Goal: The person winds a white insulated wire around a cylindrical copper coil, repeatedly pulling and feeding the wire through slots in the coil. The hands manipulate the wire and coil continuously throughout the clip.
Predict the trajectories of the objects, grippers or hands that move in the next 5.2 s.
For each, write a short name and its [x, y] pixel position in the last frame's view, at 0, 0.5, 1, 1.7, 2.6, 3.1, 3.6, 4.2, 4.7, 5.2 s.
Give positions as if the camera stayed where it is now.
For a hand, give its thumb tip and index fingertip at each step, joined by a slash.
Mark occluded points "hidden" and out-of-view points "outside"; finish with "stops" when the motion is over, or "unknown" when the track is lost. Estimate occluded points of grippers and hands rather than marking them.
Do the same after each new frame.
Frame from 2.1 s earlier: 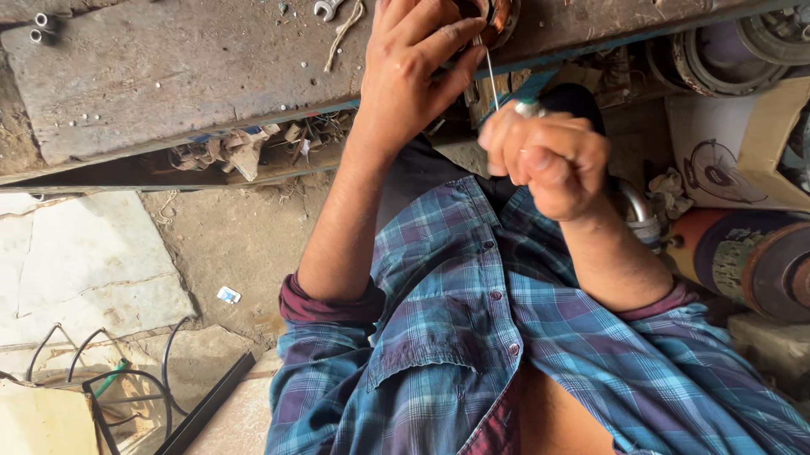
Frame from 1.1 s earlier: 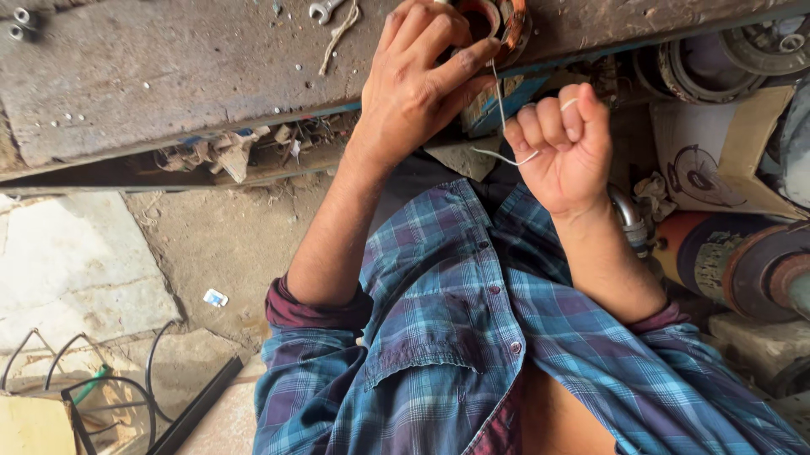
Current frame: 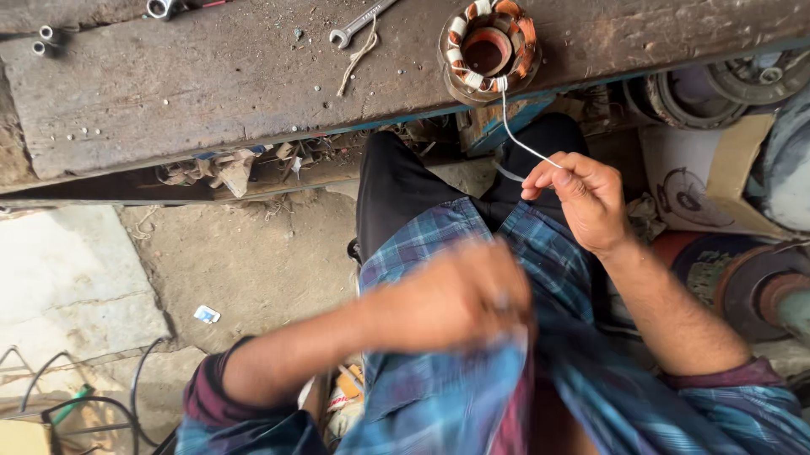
white insulated wire: [521, 144] [488, 138] [555, 133] [500, 167] [516, 221] [520, 257] [494, 137] [449, 187] [454, 199] [402, 165]
left hand: [521, 345]/[529, 332] [512, 199]/[527, 180] [586, 224]/[588, 138] [432, 145]/[428, 130] [510, 244]/[493, 228] [534, 183]/[536, 160] [499, 104]/[501, 42] [496, 105]/[482, 36] [497, 105]/[479, 31] [494, 108]/[474, 37]
right hand: [560, 174]/[541, 185] [546, 228]/[539, 226] [569, 212]/[571, 207] [652, 171]/[649, 169] [630, 109]/[622, 94] [517, 146]/[495, 127] [548, 41]/[544, 29] [525, 40]/[516, 46] [496, 65]/[495, 64] [492, 31]/[495, 33]

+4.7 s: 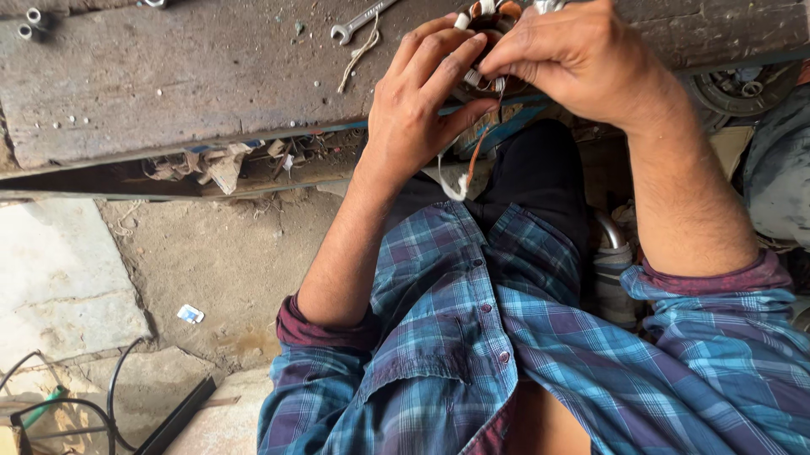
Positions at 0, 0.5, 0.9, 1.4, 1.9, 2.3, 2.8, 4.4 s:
white insulated wire: [453, 193] [405, 158] [406, 171] [391, 184] [403, 175] [403, 146] [467, 143] [513, 142]
left hand: [497, 105]/[483, 33] [494, 108]/[477, 39] [499, 100]/[485, 34] [500, 84]/[493, 47] [491, 68]/[489, 54] [502, 73]/[494, 61] [557, 68]/[557, 36] [503, 26]/[504, 15]
right hand: [497, 66]/[496, 65] [495, 34]/[498, 36] [492, 59]/[493, 57] [493, 66]/[497, 55] [523, 105]/[535, 79] [497, 124]/[506, 113] [644, 165]/[639, 163] [539, 220]/[536, 221]

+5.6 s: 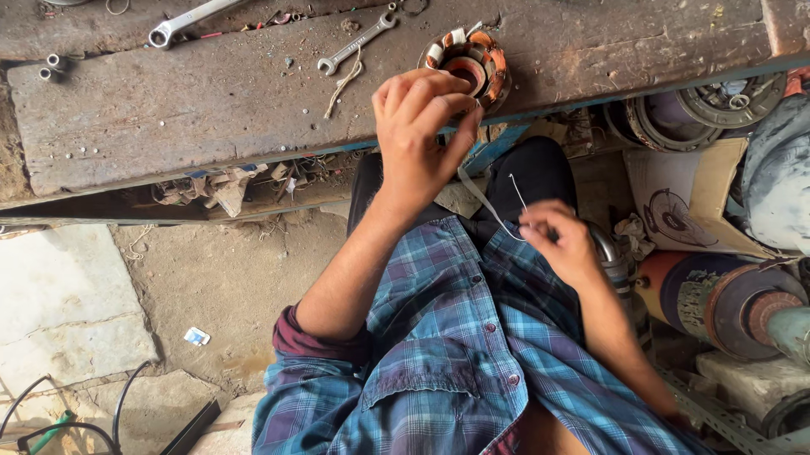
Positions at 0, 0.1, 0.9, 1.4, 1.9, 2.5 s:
white insulated wire: [494, 212] [495, 206] [492, 214] [477, 215] [516, 153] [509, 168]
left hand: [479, 111]/[471, 100] [476, 112]/[470, 97] [458, 118]/[474, 91] [465, 120]/[478, 93] [473, 117]/[477, 80] [472, 115]/[471, 90]
right hand: [523, 233]/[522, 222] [510, 211]/[511, 193] [523, 181]/[518, 175] [490, 156]/[481, 165] [535, 174]/[519, 182] [520, 193]/[514, 191]

